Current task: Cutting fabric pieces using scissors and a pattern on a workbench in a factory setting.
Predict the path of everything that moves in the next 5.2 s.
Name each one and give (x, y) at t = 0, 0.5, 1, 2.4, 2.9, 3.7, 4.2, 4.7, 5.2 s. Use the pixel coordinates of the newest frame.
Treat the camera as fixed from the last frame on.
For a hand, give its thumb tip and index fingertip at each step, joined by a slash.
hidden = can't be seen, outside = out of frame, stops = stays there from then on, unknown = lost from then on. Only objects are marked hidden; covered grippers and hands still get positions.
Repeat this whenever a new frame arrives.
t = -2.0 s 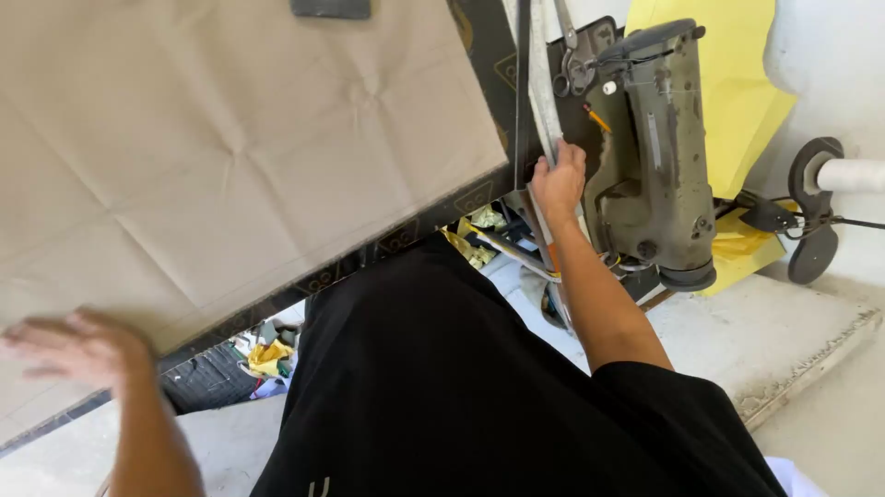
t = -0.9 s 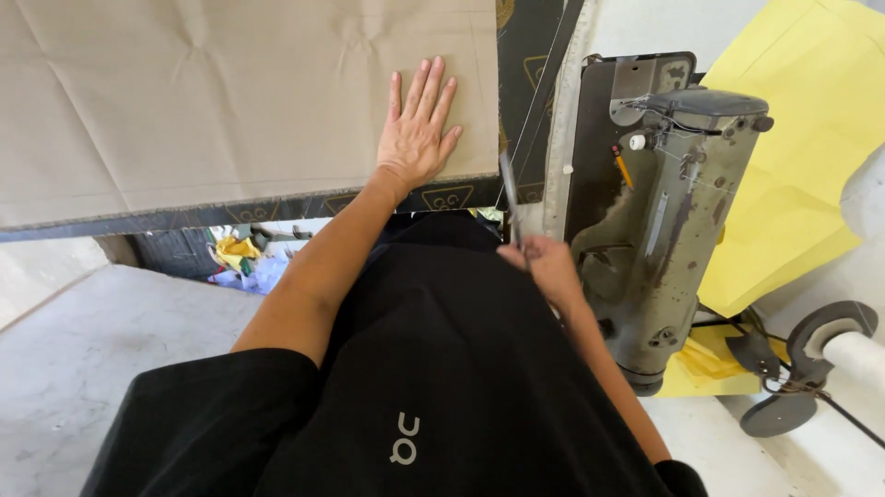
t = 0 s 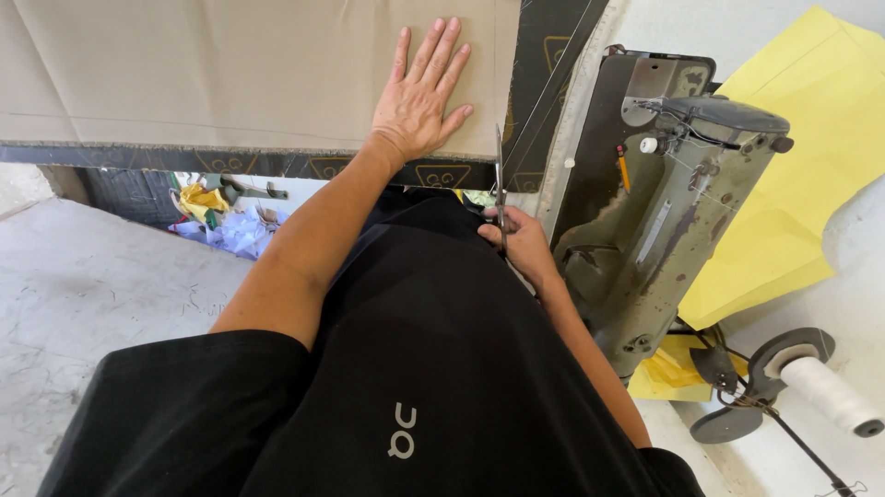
large metal scissors: (499, 191) (500, 190) (495, 172) (492, 148) (491, 118) (487, 74) (490, 56) (490, 54) (502, 146)
left hand: (475, 107)/(471, 41) (474, 109)/(471, 41) (471, 103)/(469, 39) (471, 97)/(469, 31) (452, 40)/(459, 12) (469, 17)/outside (470, 14)/outside (469, 13)/outside (460, 126)/(477, 67)
right hand: (479, 225)/(484, 216) (479, 224)/(489, 231) (470, 202)/(482, 209) (465, 181)/(480, 192) (463, 153)/(474, 163) (457, 110)/(469, 113) (458, 94)/(476, 110) (458, 99)/(476, 116) (479, 177)/(492, 187)

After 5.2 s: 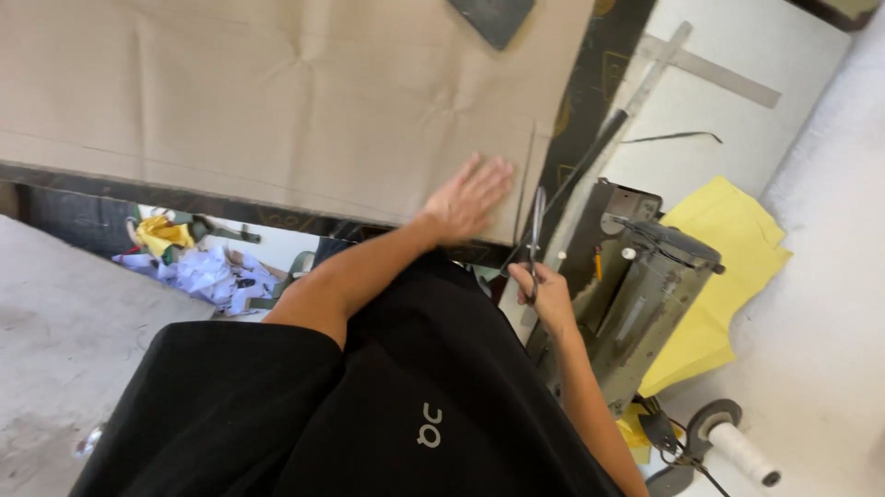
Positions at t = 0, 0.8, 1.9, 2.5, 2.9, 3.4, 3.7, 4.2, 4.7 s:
large metal scissors: (534, 246) (496, 274) (613, 171) (578, 231) (548, 234) (544, 235) (542, 236) (524, 236) (506, 238)
beige fabric sheet: (283, 90) (283, 90) (283, 90) (283, 90) (468, 159) (476, 158) (478, 161) (472, 152) (465, 141)
left hand: (494, 222)/(515, 184) (271, 97)/(236, 51) (505, 241)/(507, 222) (498, 251)/(499, 256) (511, 239)/(508, 251) (511, 240)/(503, 258) (510, 240)/(502, 259) (503, 241)/(500, 262) (483, 237)/(485, 258)
right hand: (511, 265)/(515, 272) (470, 302)/(485, 299) (610, 203)/(617, 196) (596, 263)/(605, 253) (568, 266)/(565, 249) (567, 271)/(559, 249) (565, 273)/(569, 255) (546, 272)/(546, 251) (526, 278)/(535, 256)

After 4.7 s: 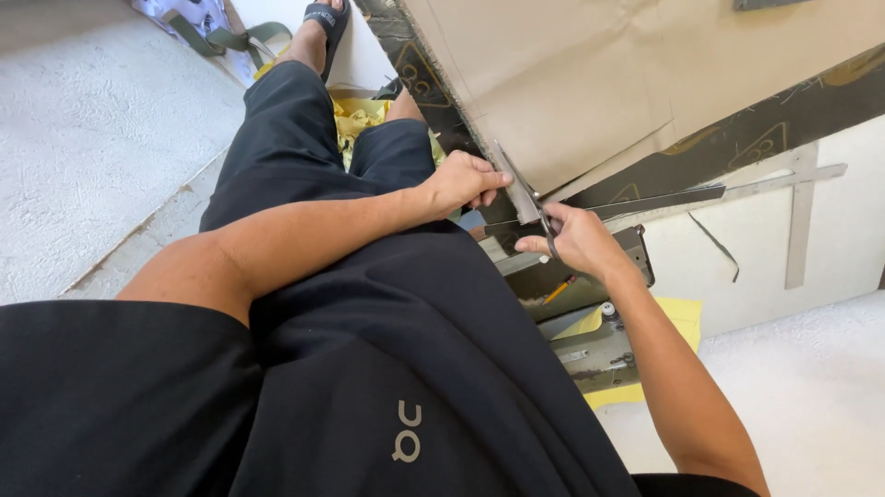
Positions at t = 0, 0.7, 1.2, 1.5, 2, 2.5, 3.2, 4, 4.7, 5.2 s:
large metal scissors: (532, 197) (515, 179) (502, 163) (501, 158) (488, 135) (474, 118) (458, 87) (432, 24) outside outside
beige fabric sheet: (588, 62) (590, 43) (594, 28) (602, 16) outside outside outside outside outside outside
left hand: (511, 176)/(495, 197) (496, 156)/(482, 179) (478, 139)/(469, 164) (475, 135)/(465, 160) (452, 95)/(447, 120) (449, 90)/(441, 116) (440, 52)/(432, 83) outside/(391, 34) outside outside
right hand: (516, 251)/(539, 238) (499, 231)/(515, 214) (486, 213)/(504, 197) (487, 209)/(507, 200) (471, 187)/(492, 180) (457, 168)/(475, 164) (441, 144)/(463, 141) (409, 88)/(435, 80) (377, 36)/(408, 37) outside

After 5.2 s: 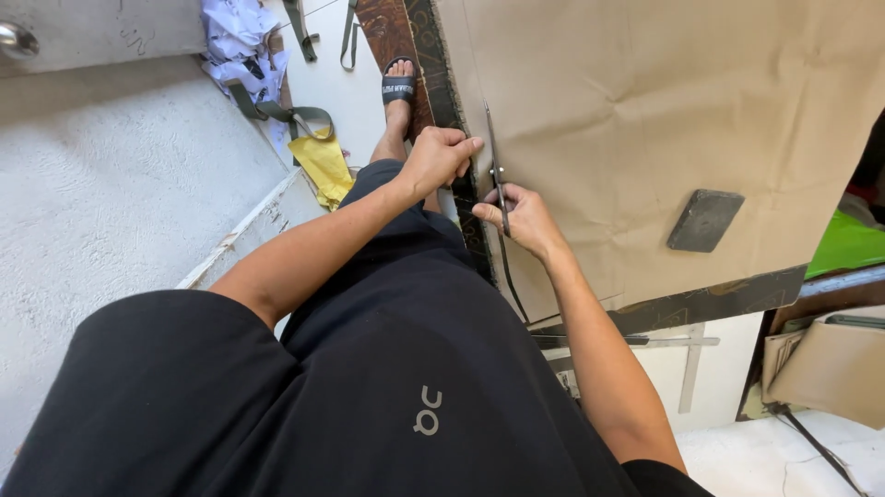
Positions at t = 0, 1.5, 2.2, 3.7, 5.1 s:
large metal scissors: (496, 171) (482, 100) (478, 55) outside outside
beige fabric sheet: (650, 131) (648, 48) (649, 14) outside outside
left hand: (480, 142)/(467, 167) (453, 51)/(442, 81) (451, 10)/(433, 45) outside outside
right hand: (472, 209)/(486, 205) (458, 142)/(472, 143) (449, 100)/(466, 100) (434, 30)/(452, 42) outside

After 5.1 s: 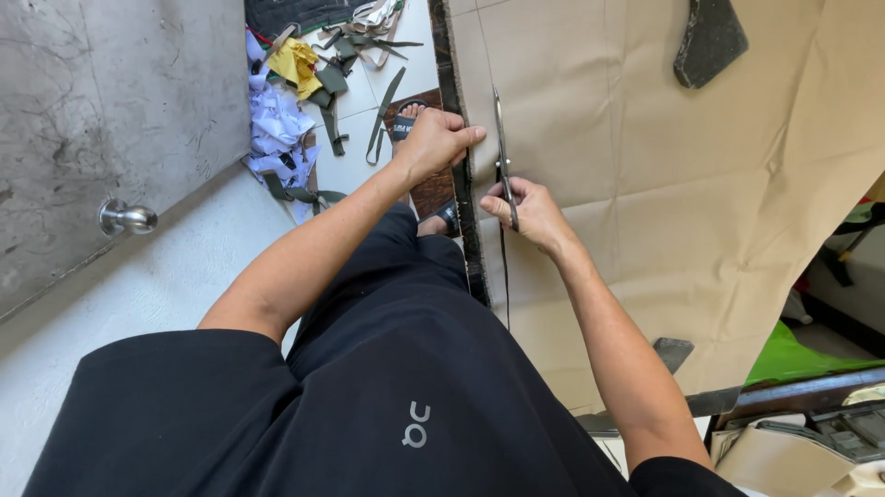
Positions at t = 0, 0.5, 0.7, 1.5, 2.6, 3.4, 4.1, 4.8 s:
large metal scissors: (503, 162) (499, 142) (500, 138) (495, 116) (490, 66) (506, 87) (505, 388) (396, 153)
beige fabric sheet: (657, 179) (658, 171) (656, 164) (661, 157) (657, 149) (660, 184) (572, 158) (572, 158)
left hand: (483, 131)/(463, 155) (480, 106)/(459, 135) (481, 95)/(459, 125) (470, 71)/(446, 102) (467, 75)/(456, 103) (485, 95)/(462, 124) (508, 309)/(492, 318) outside
right hand: (480, 199)/(492, 197) (476, 177)/(486, 180) (478, 172)/(491, 180) (472, 156)/(488, 164) (466, 104)/(482, 114) (472, 127)/(497, 135) (484, 379)/(473, 370) (357, 140)/(353, 136)

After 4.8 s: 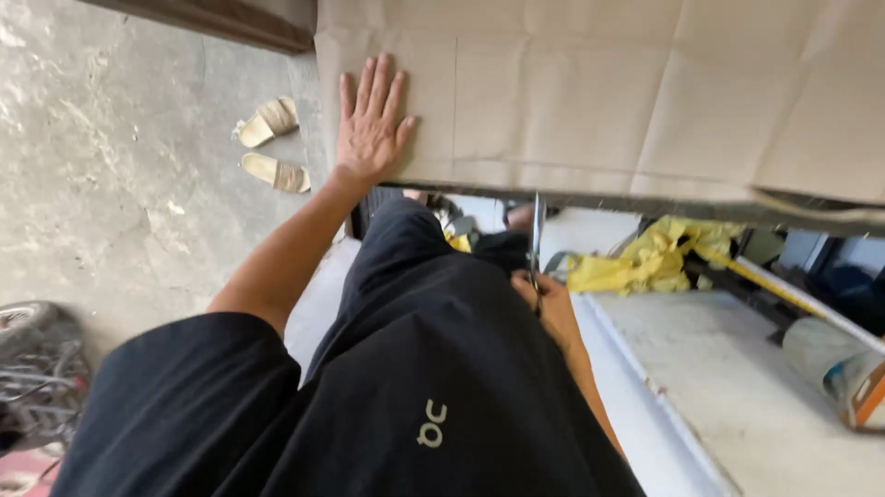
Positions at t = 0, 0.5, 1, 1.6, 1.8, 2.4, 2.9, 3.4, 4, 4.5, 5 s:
large metal scissors: (535, 255) (481, 246) (483, 247) (450, 210) (450, 207) (448, 205) (451, 179) (453, 158) (454, 139) (451, 113) (455, 124)
left hand: (417, 117)/(401, 69) (407, 114)/(394, 67) (409, 114)/(393, 65) (409, 114)/(394, 65) (410, 113)/(395, 65) (410, 114)/(394, 68) (408, 108)/(393, 62) (444, 38)/outside (444, 34)/outside (442, 31)/outside (443, 38)/outside
right hand: (515, 281)/(512, 279) (461, 269)/(458, 275) (461, 273)/(461, 272) (424, 232)/(432, 231) (422, 231)/(433, 226) (420, 232)/(435, 243) (420, 206)/(438, 215) (421, 182)/(436, 194) (425, 168)/(439, 181) (420, 137)/(433, 153) (425, 151)/(434, 165)

